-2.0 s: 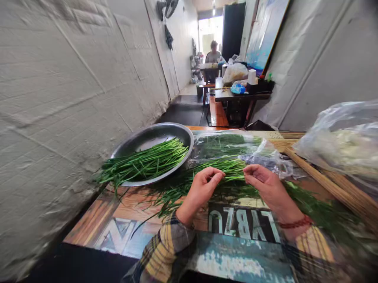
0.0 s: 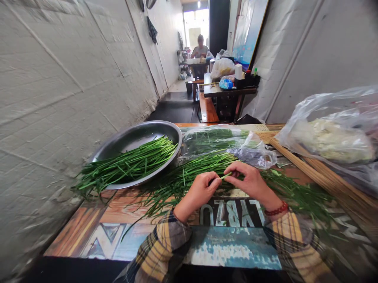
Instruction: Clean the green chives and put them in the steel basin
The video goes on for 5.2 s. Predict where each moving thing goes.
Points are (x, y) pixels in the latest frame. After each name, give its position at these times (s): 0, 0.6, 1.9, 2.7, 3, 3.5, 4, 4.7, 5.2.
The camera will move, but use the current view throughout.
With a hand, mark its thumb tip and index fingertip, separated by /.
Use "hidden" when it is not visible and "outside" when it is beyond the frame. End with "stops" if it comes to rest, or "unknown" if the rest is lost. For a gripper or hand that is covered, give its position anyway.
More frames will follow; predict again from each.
small bunch of green chives: (222, 178) (196, 161) (206, 165) (212, 171) (215, 173) (216, 173) (216, 173) (219, 173) (220, 174)
left hand: (220, 179)/(220, 188) (205, 165)/(203, 169) (212, 168)/(213, 171) (218, 174)/(220, 176) (221, 179)/(216, 186) stops
right hand: (225, 178)/(225, 176) (228, 180)/(228, 183) (238, 178)/(238, 180) (231, 173)/(231, 175) (241, 162)/(241, 166) (230, 175)/(229, 176) (244, 159)/(242, 165) (228, 167)/(227, 170) (247, 155)/(245, 165)

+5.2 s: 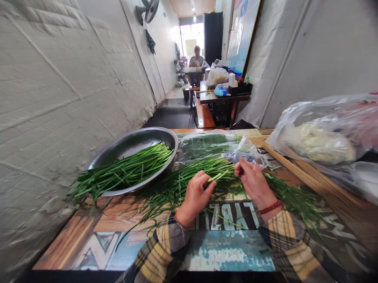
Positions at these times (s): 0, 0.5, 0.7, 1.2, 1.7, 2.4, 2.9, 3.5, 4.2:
small bunch of green chives: (215, 178) (216, 177) (215, 179) (211, 176) (211, 176) (212, 175) (213, 176) (214, 178) (187, 165)
left hand: (214, 181)/(211, 190) (218, 186)/(216, 187) (221, 184)/(218, 190) (216, 179)/(214, 186) (215, 180)/(211, 187) (213, 179)/(211, 186) (215, 181)/(212, 186) (215, 184)/(211, 188) (195, 165)/(195, 170)
right hand: (240, 159)/(238, 169) (223, 171)/(225, 171) (224, 171)/(224, 170) (223, 174)/(222, 176) (222, 174)/(221, 176) (229, 167)/(230, 173) (222, 173)/(222, 176) (227, 176)/(226, 181) (229, 177)/(228, 178)

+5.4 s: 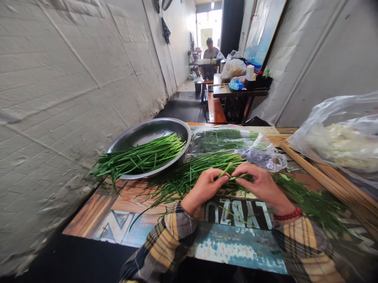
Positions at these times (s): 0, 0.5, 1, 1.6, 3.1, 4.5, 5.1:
small bunch of green chives: (224, 172) (221, 170) (219, 166) (220, 167) (202, 155) (220, 168) (220, 167)
left hand: (228, 177)/(231, 181) (228, 175)/(229, 182) (223, 174)/(224, 177) (225, 174)/(225, 178) (207, 157)/(209, 163) (226, 176)/(225, 181) (226, 179)/(224, 182)
right hand: (236, 179)/(234, 179) (232, 177)/(230, 177) (247, 175)/(242, 177) (234, 171)/(230, 171) (235, 182)/(233, 185) (237, 169)/(234, 169) (232, 175)/(231, 175)

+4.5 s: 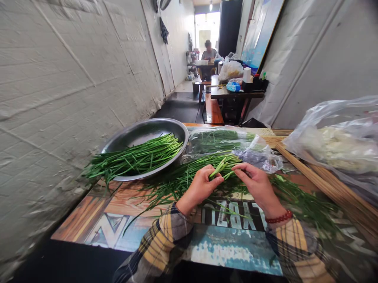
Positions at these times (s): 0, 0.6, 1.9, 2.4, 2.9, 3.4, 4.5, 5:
small bunch of green chives: (217, 170) (218, 169) (216, 167) (220, 168) (201, 160) (197, 159) (201, 159) (219, 169)
left hand: (224, 178)/(222, 183) (223, 180)/(222, 183) (221, 171)/(224, 178) (220, 173)/(218, 182) (208, 162)/(208, 168) (205, 160)/(209, 164) (208, 162)/(209, 164) (224, 174)/(225, 180)
right hand: (234, 170)/(232, 170) (229, 177)/(228, 176) (228, 175)/(228, 174) (250, 161)/(246, 169) (236, 170)/(236, 170) (240, 167)/(238, 172) (225, 193)/(229, 193) (228, 178)/(226, 180)

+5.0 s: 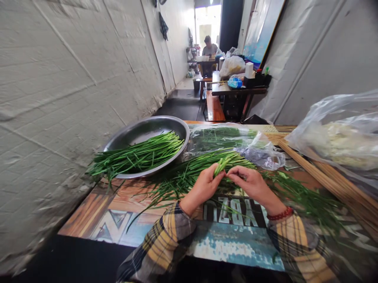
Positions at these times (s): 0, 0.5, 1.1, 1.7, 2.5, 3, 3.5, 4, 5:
small bunch of green chives: (220, 167) (217, 163) (217, 164) (226, 171) (201, 156) (211, 163) (198, 158) (207, 159) (227, 172)
left hand: (225, 172)/(226, 177) (222, 169)/(221, 173) (223, 169)/(221, 175) (228, 176)/(227, 181) (210, 158)/(211, 164) (219, 166)/(219, 172) (210, 159)/(214, 162) (214, 161)/(218, 164) (233, 176)/(224, 186)
right hand: (229, 175)/(228, 178) (227, 183)/(224, 161) (236, 174)/(233, 169) (238, 167)/(236, 177) (233, 168)/(230, 164) (243, 160)/(241, 161) (246, 160)/(244, 162) (241, 164)/(238, 163) (251, 160)/(247, 157)

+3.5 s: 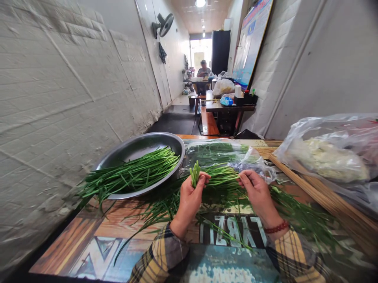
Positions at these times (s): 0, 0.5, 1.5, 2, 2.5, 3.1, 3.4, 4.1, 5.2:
small bunch of green chives: (195, 175) (204, 176) (223, 189) (218, 185) (196, 175) (194, 172) (217, 185) stops
left hand: (206, 176)/(210, 179) (210, 178)/(215, 180) (228, 193)/(220, 204) (228, 192)/(225, 197) (208, 176)/(209, 181) (204, 175)/(205, 180) (226, 191)/(228, 198) (225, 190)/(223, 198) (223, 191)/(222, 197)
right hand: (240, 176)/(239, 177) (236, 180)/(233, 179) (245, 176)/(241, 173) (230, 184)/(229, 187) (233, 180)/(234, 183) (234, 180)/(235, 180) (230, 184)/(230, 182) (225, 191)/(227, 182) (227, 190)/(224, 191)

